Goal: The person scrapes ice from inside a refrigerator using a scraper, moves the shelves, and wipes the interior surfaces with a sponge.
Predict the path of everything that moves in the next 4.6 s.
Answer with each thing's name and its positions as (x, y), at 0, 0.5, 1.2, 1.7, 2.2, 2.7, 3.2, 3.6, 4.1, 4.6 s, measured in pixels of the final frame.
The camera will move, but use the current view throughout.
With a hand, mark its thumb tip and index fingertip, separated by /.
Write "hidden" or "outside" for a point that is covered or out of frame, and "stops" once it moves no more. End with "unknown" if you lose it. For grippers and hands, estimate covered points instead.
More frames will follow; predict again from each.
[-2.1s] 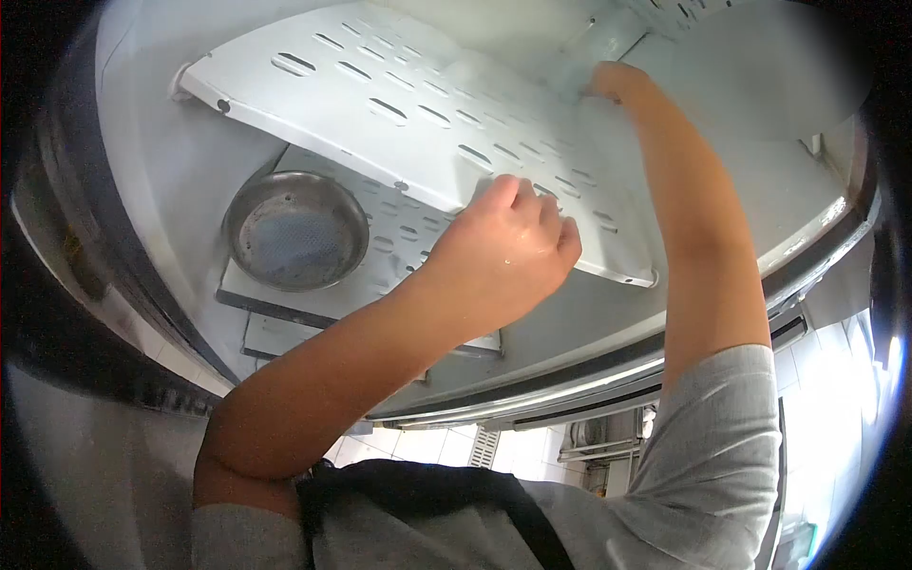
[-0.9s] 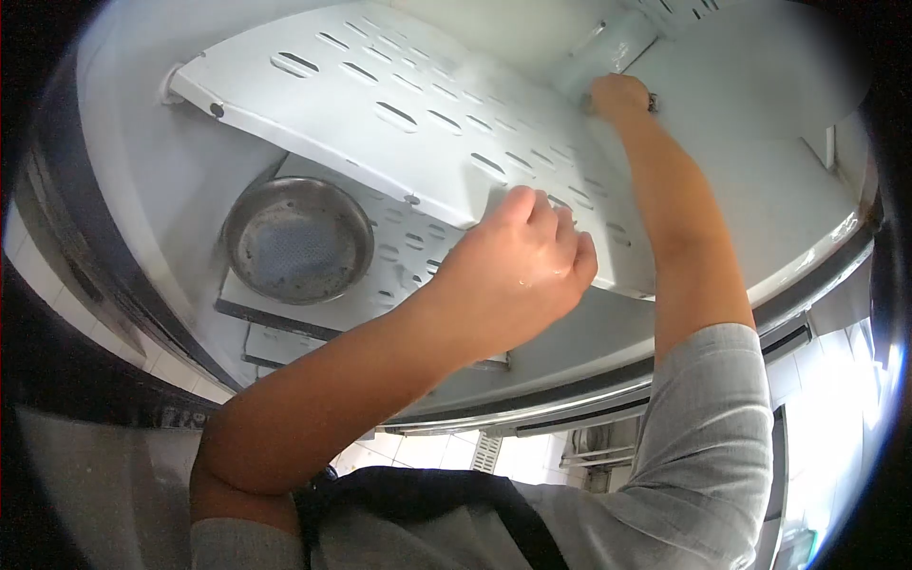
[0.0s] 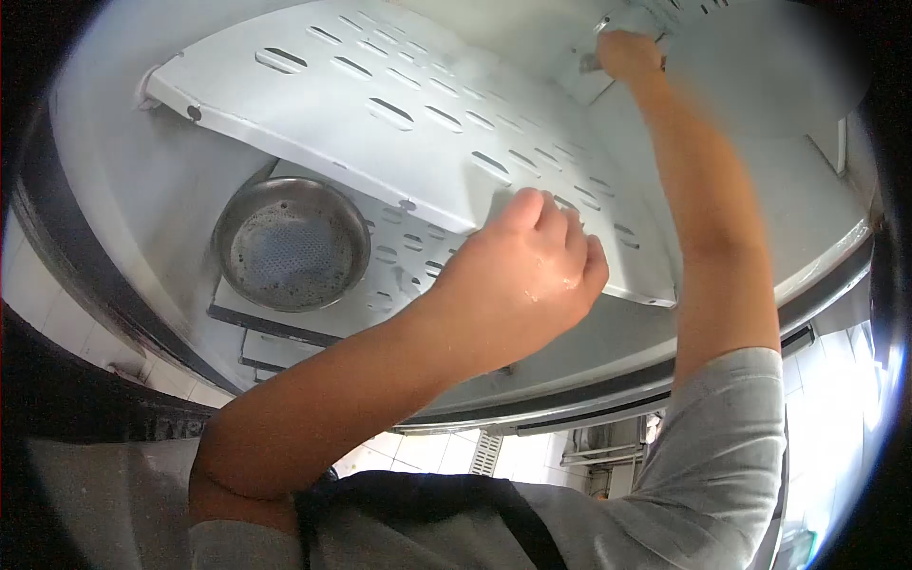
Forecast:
metal scraper: (594, 63) (600, 91) (588, 93) (620, 128) (706, 230) (730, 252) (559, 482) (562, 366) (581, 298) (625, 303)
white slotted shelf: (423, 125) (418, 125) (421, 128) (472, 126) (518, 158) (542, 171) (509, 132) (492, 111) (572, 161) (598, 184)
left hand: (546, 281)/(570, 247) (537, 279)/(563, 246) (545, 276)/(572, 246) (572, 304)/(585, 254) (573, 307)/(596, 263) (620, 307)/(630, 281) (663, 249)/(658, 186) (645, 195)/(627, 168) (658, 224)/(650, 192) (676, 235)/(678, 197)
right hand: (609, 60)/(611, 59) (589, 86)/(591, 82) (607, 84)/(607, 83) (637, 126)/(633, 118) (717, 236)/(722, 222) (735, 275)/(745, 252) (550, 501)/(554, 480) (544, 394)/(558, 355) (574, 310)/(579, 285) (627, 303)/(623, 281)

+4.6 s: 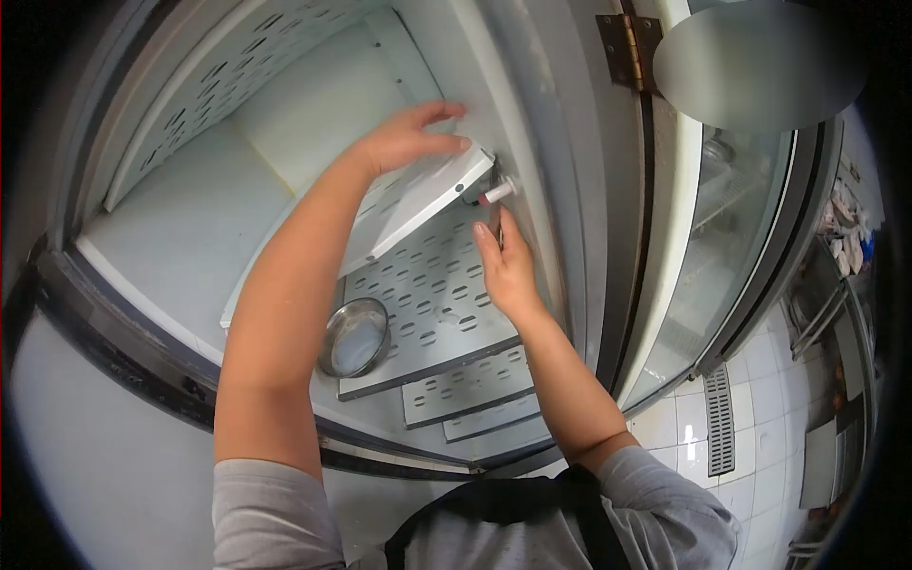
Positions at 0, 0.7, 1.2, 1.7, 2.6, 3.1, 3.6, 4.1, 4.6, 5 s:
metal scraper: (496, 221) (492, 276) (484, 121) (423, 80) (445, 105) (436, 97) (397, 97) (426, 106) (416, 100) (420, 107)
white slotted shelf: (363, 211) (338, 218) (308, 254) (283, 265) (295, 257) (294, 261) (309, 263) (316, 263) (309, 265) (305, 265)
left hand: (460, 144)/(461, 108) (453, 136)/(438, 115) (430, 207)/(419, 165) (413, 233)/(424, 207) (427, 250)/(421, 222) (421, 252)/(413, 221) (423, 257)/(417, 231) (426, 264)/(420, 243) (424, 268)/(415, 243) (415, 266)/(407, 254)
right hand: (479, 226)/(487, 207) (477, 316)/(480, 283) (469, 126)/(469, 112) (422, 89)/(423, 84) (422, 100)/(429, 96) (413, 95)/(419, 92) (373, 101)/(381, 98) (410, 115)/(415, 105) (395, 110)/(400, 99) (402, 108)/(403, 106)

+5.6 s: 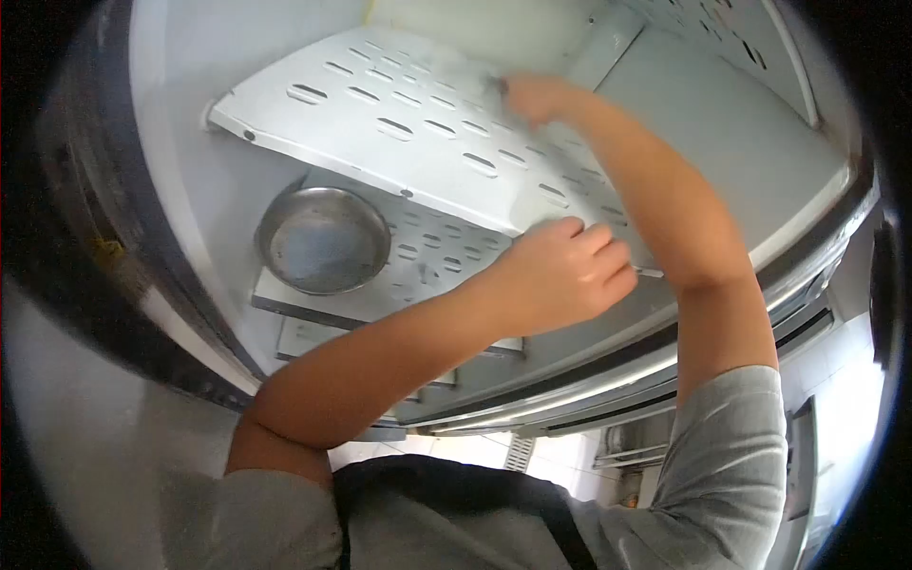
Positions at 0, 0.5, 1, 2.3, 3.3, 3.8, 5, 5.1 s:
metal scraper: (499, 90) (461, 82) (382, 108) hidden (433, 351) stops
white slotted shelf: (428, 125) (457, 128) stops
blue and green sponge: (321, 252) (321, 252) (321, 252) (321, 252) outside outside (336, 37) (370, 52)
left hand: (594, 284)/(605, 274) (387, 135)/(332, 16) (378, 165)/(344, 52) (299, 256)/(271, 243) (301, 467)/(289, 444) (240, 530)/(240, 523) (227, 529)/(228, 524) (227, 535)/(228, 529)
right hand: (525, 101)/(527, 107) (471, 95)/(457, 82) (411, 150)/(353, 91) (399, 365)/(392, 351) outside outside (337, 43)/(351, 41) (379, 66)/(388, 64)

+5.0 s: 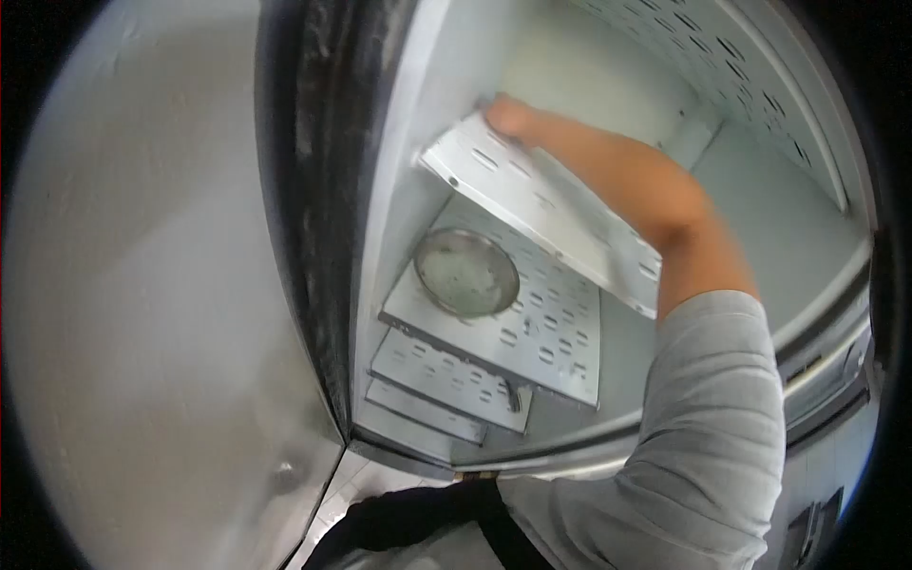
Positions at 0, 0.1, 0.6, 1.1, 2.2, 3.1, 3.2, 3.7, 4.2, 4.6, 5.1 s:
steel bowl: (466, 272) (466, 272) (466, 272) (466, 272) (542, 259) stops
blue and green sponge: (487, 108) (514, 127) (478, 135) (656, 273) (570, 293) (494, 274) (486, 272) (447, 264) (428, 233) (440, 195) hidden
left hand: (266, 512)/(266, 508) (264, 516)/(264, 512) (244, 535)/(246, 529) (218, 559)/(225, 554) (212, 568)/(218, 567) (191, 567)/(185, 556) (180, 562)/(178, 555) (178, 551)/(174, 543) (184, 559)/(171, 549) stops
right hand: (490, 115)/(497, 113) (522, 143)/(525, 141) (478, 156)/(490, 159) (651, 280)/(656, 268) (566, 310)/(575, 293) (578, 284)/(584, 275) (572, 262)/(578, 250) (457, 275)/(460, 258) (417, 236)/(427, 233) (437, 190)/(435, 192) (441, 171)/(451, 162)

